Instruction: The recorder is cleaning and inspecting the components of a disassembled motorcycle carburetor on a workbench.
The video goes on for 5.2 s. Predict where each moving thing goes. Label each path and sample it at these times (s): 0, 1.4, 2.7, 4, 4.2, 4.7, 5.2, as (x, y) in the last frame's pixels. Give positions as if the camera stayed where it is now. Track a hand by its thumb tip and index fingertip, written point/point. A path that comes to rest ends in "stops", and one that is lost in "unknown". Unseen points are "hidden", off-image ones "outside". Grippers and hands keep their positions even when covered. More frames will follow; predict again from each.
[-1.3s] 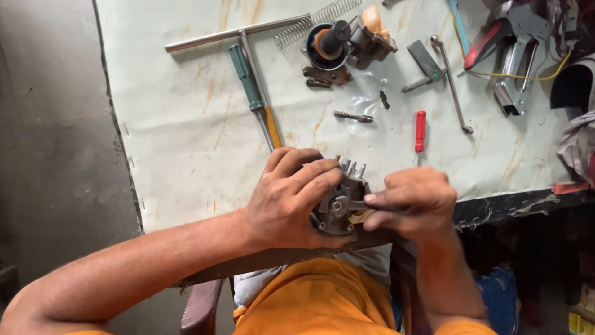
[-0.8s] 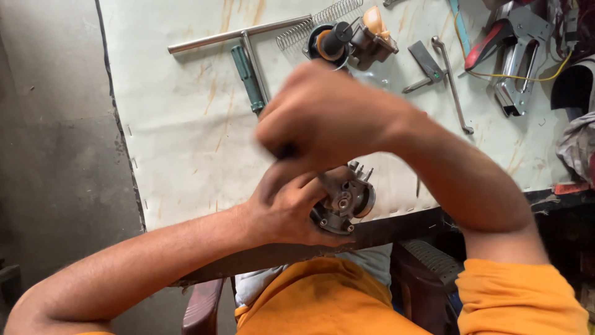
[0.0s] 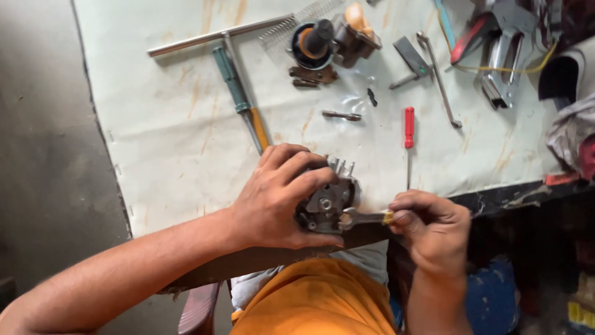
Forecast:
metal carburetor body: (327, 198) (332, 202) (330, 198) (334, 202) (332, 194) (323, 181) (322, 177)
open-end wrench with yellow tape: (383, 218) (287, 241) (374, 198) (398, 113) (387, 131) (390, 140) (390, 140)
metal throttle lever plate: (324, 208) (327, 212) (328, 206) (330, 202) (325, 194) (324, 188) (322, 186)
left hand: (335, 240)/(333, 175) (332, 225)/(339, 175) (332, 239)/(337, 169) (333, 240)/(339, 167) (334, 232)/(327, 162) (331, 213)/(323, 156) (329, 212)/(323, 153)
right hand: (394, 213)/(396, 204) (280, 297)/(269, 261) (404, 195)/(392, 191) (387, 115)/(401, 100) (391, 129)/(401, 121) (322, 196)/(340, 181) (323, 197)/(336, 180)

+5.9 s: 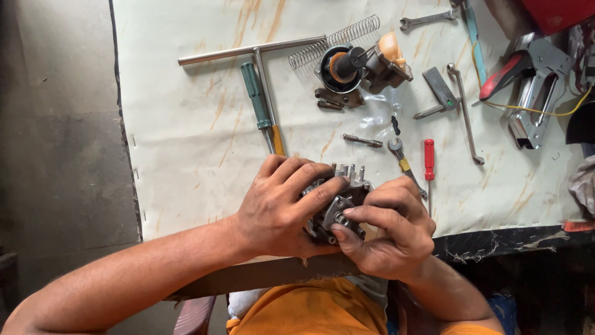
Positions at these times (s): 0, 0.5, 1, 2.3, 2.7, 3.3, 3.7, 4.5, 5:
metal carburetor body: (336, 205) (335, 206) (335, 207) (337, 227) (333, 233) (335, 231) (335, 231) (341, 205) (335, 211)
small metal nut: (341, 218) (340, 219) (341, 219) (341, 240) (340, 244) (363, 239) (393, 136) (376, 120) (377, 134)
metal throttle lever plate: (336, 212) (336, 213) (336, 213) (335, 225) (335, 229) (339, 227) (332, 228) (333, 210) (332, 212)
left hand: (342, 237)/(341, 182) (343, 240)/(342, 183) (345, 242)/(342, 181) (338, 258)/(341, 199) (337, 262)/(340, 203) (338, 264)/(341, 199) (335, 269)/(336, 199) (341, 245)/(340, 173) (336, 248)/(331, 175)
right hand: (330, 228)/(352, 210) (333, 229)/(350, 211) (327, 228)/(352, 211) (343, 250)/(352, 237) (339, 248)/(351, 239) (364, 242)/(379, 232) (392, 144)/(398, 129) (383, 134)/(379, 112) (343, 228)/(360, 179)

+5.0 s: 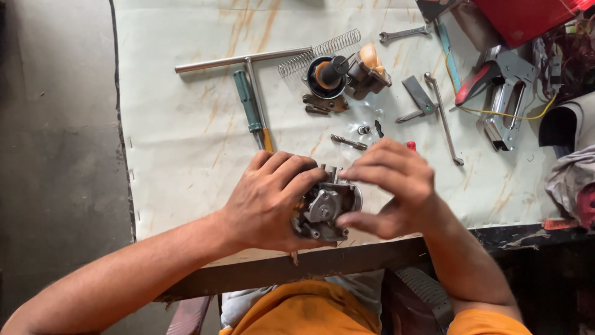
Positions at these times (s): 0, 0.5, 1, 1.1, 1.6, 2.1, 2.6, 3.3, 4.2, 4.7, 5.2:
metal carburetor body: (326, 206) (325, 207) (323, 238) (325, 248) (329, 254) (329, 243) (324, 240) (329, 237) (328, 244) (321, 251) (320, 250)
metal throttle lever plate: (324, 207) (321, 221) (328, 279) (331, 287) (338, 286) (347, 273) (347, 264) (351, 262) (354, 271) (351, 283) (354, 282)
left hand: (329, 242)/(321, 171) (329, 269)/(316, 181) (317, 272)/(329, 201) (320, 277)/(335, 202) (328, 280)/(331, 232) (336, 278)/(329, 219) (333, 270)/(330, 229) (329, 262)/(339, 229) (329, 272)/(342, 241) (323, 274)/(332, 246) (324, 279)/(331, 244)
right hand: (333, 220)/(347, 173) (318, 242)/(330, 200) (322, 299)/(343, 261) (316, 306)/(348, 269) (322, 295)/(345, 268) (328, 281)/(353, 253) (330, 288)/(358, 242) (333, 270)/(345, 246) (337, 266)/(348, 252) (337, 282)/(347, 264) (331, 282)/(349, 265)

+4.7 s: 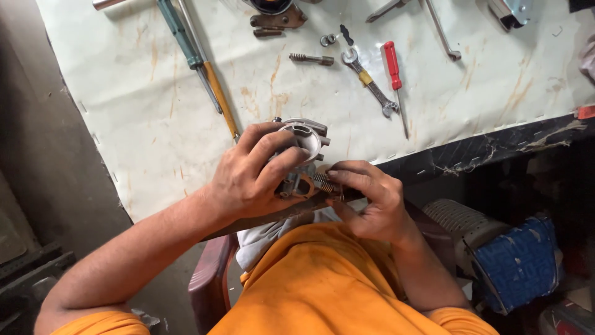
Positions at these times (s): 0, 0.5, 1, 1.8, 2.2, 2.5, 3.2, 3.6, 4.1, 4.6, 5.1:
metal carburetor body: (297, 160) (297, 160) (294, 162) (281, 145) (286, 130) (284, 125) (284, 122) (285, 128) (284, 124) (321, 104) (303, 105)
metal throttle lever plate: (338, 190) (342, 189) (373, 196) outside outside outside outside stops
short coiled return spring: (323, 183) (324, 184) (354, 188) (343, 5) (351, 14) (352, 10) (368, 10) stops
left hand: (309, 186)/(302, 148) (312, 192)/(302, 147) (311, 194)/(293, 141) (307, 186)/(267, 108) (309, 168)/(266, 88) (312, 165)/(268, 81) (304, 178)/(263, 75) (282, 185)/(262, 81) (295, 166)/(243, 54) (294, 190)/(240, 54) (290, 165)/(239, 69)
right hand: (330, 196)/(332, 172) (323, 197)/(336, 175) (353, 194)/(363, 177) (347, 29)/(362, 5) (366, 9)/outside outside outside (348, 102)/(332, 59) (312, 169)/(288, 60) (347, 154)/(319, 28) (332, 160)/(296, 46)

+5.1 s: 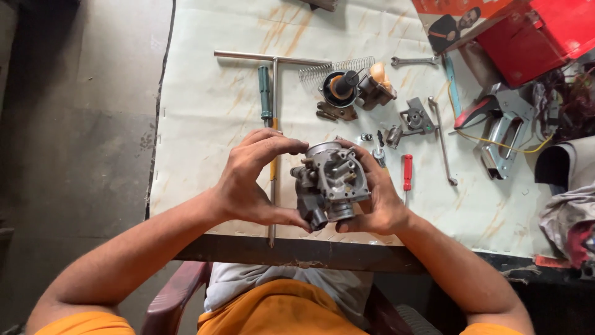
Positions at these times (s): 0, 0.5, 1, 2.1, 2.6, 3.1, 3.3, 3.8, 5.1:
metal carburetor body: (332, 184) (315, 188) (309, 187) (310, 197) (314, 205) (306, 222) (315, 208) (323, 198) (323, 193)
left hand: (308, 226)/(303, 146) (309, 225)/(301, 148) (306, 224)/(284, 156) (300, 236)/(309, 158) (300, 244)/(312, 168) (289, 249)/(322, 187) (302, 236)/(326, 159) (310, 238)/(342, 156) (312, 234)/(326, 156)
right hand: (340, 232)/(337, 140) (317, 227)/(323, 147) (318, 230)/(327, 142) (304, 236)/(328, 165) (438, 178)/(425, 151) (337, 204)/(302, 195) (345, 189)/(308, 179) (357, 170)/(320, 172) (390, 187)/(387, 187)

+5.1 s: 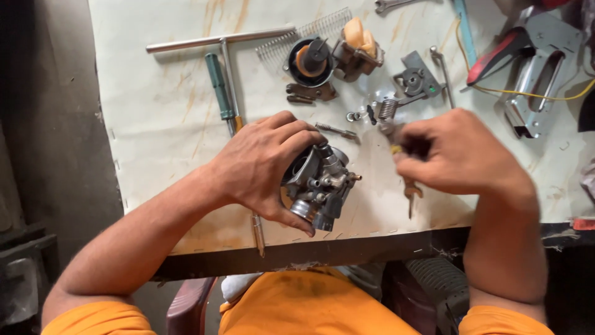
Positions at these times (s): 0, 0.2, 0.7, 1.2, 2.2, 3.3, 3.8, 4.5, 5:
metal carburetor body: (318, 184) (317, 185) (312, 186) (319, 186) (319, 186) (316, 170) (317, 217) (371, 195) (353, 213)
open-end wrench with yellow tape: (398, 152) (401, 147) (375, 159) stops
small red screwdriver: (409, 175) (409, 175) (409, 175) (432, 163) (466, 142) (441, 142) stops
green-handled screwdriver: (224, 103) (224, 103) (224, 103) (224, 103) (224, 103) (224, 97) (204, 122) (297, 91) hidden
left hand: (308, 232)/(317, 139) (308, 234)/(315, 139) (301, 238)/(307, 138) (310, 238)/(322, 125) (293, 139)/(276, 109) (228, 70)/(217, 76) (159, 107)/(161, 72) (235, 5)/(253, 94) (259, 54)/(244, 146)
right hand: (406, 162)/(404, 160) (407, 154)/(406, 150) (405, 152)/(426, 147) (449, 149)/(442, 142) (458, 120)/(461, 99) (311, 211)/(335, 136) (340, 244)/(309, 175) (416, 165)/(337, 161) (377, 183)/(316, 166)

